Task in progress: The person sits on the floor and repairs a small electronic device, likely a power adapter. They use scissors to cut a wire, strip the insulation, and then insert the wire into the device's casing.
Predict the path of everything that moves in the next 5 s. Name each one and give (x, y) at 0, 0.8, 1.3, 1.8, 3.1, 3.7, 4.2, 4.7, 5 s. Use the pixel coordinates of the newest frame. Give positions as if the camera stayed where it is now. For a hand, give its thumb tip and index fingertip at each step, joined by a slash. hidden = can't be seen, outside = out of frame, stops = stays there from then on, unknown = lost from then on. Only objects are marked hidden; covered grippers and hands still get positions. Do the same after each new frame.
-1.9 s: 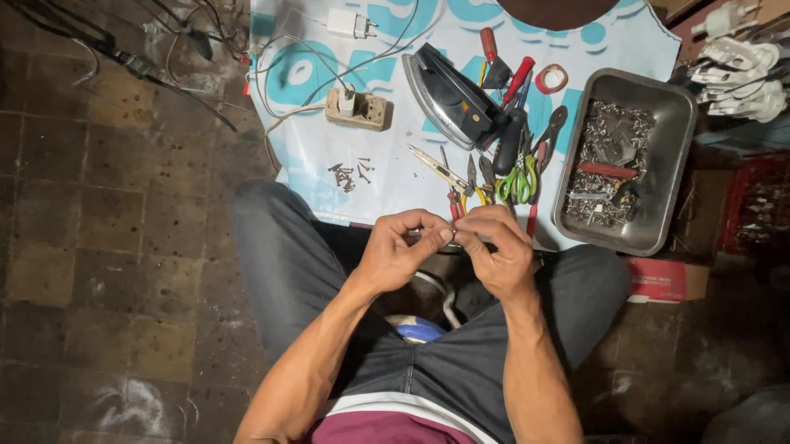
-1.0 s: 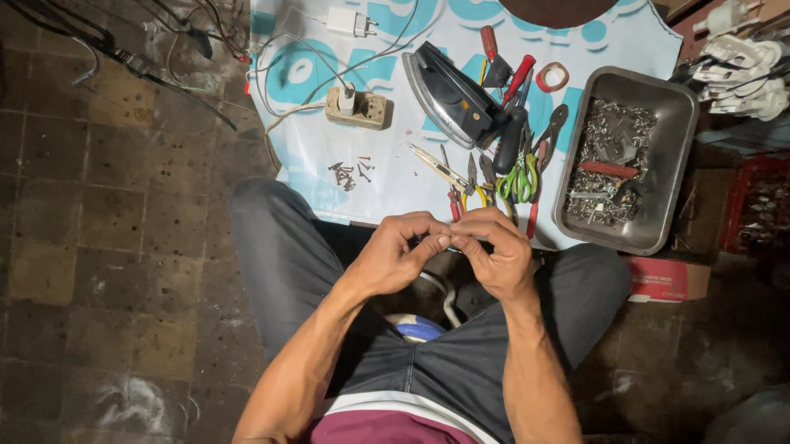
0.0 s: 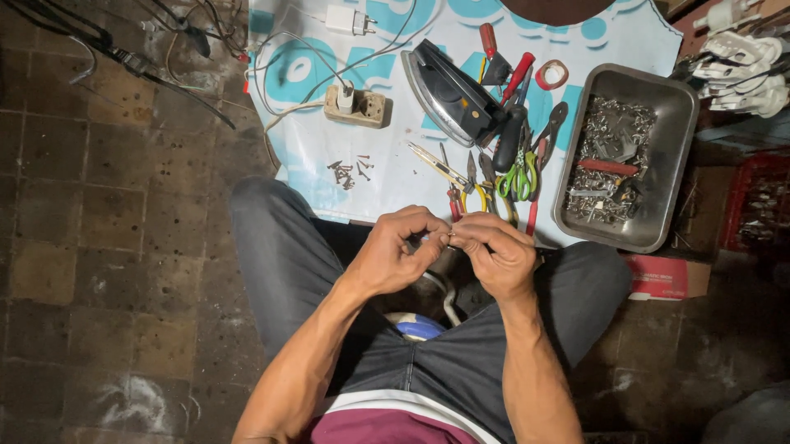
black clothes iron: (454, 94) (454, 94) (454, 94) (458, 80) (441, 187) (443, 211) (448, 219) stops
black power cord with stripped wire ends: (449, 238) (451, 229) (479, 208) (477, 215) (472, 233) (469, 255) (468, 253) (469, 248) (464, 247)
left hand: (446, 237)/(448, 240) (447, 231)/(451, 232) (477, 213)/(483, 197) (494, 114)/(505, 96) (434, 231)/(412, 189) (452, 250)/(426, 217) (454, 261)/(435, 222) (466, 265)/(432, 218) (461, 261)/(434, 223)
right hand: (453, 231)/(451, 231) (457, 226)/(459, 222) (481, 202)/(477, 198) (520, 191)/(521, 188) (487, 214)/(486, 211) (476, 235)/(475, 233) (474, 229)/(471, 227) (476, 225)/(472, 222) (470, 227)/(466, 227)

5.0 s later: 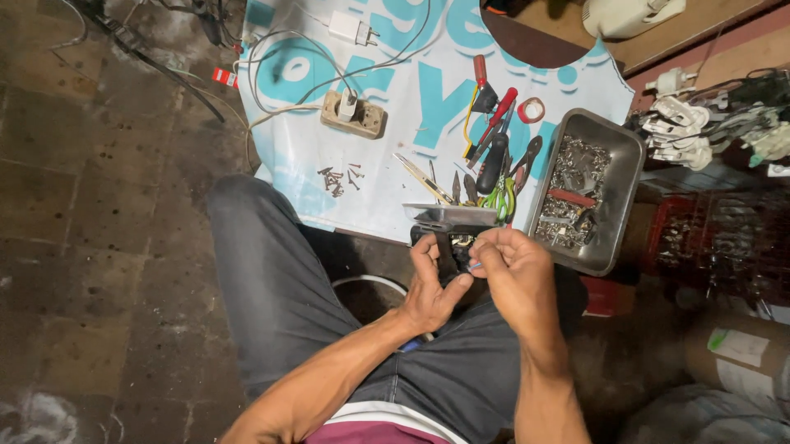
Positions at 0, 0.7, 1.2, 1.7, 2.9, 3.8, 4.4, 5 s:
black power cord with stripped wire ends: (474, 265) (467, 253) (478, 255) (476, 257) (474, 267) (472, 256) (475, 255) (470, 250)
right hand: (481, 246)/(476, 246) (470, 251)/(477, 245) (469, 253)/(478, 256) (465, 253)/(475, 260) (469, 246)/(489, 250) (464, 258)/(496, 249) (471, 249)/(479, 243) (476, 249)/(480, 244)

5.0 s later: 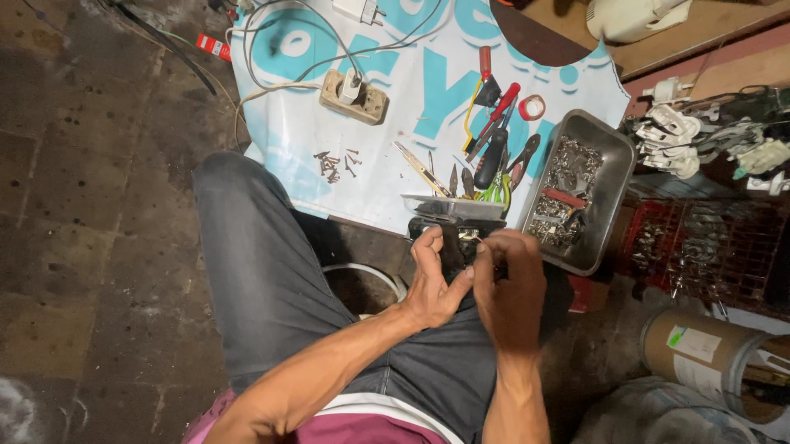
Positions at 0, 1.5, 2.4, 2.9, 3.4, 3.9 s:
black clothes iron: (454, 226) (453, 219) (597, 204) stops
left hand: (472, 273)/(438, 229) (456, 264)/(422, 234) (483, 261)/(482, 254) (480, 246)/(477, 247) (457, 225)/(451, 221) (469, 222)/(461, 223)
right hand: (486, 246)/(491, 241) (477, 250)/(477, 252) (480, 256)/(478, 258) (490, 244)/(482, 239) (506, 242)/(502, 237) (471, 232)/(463, 222)

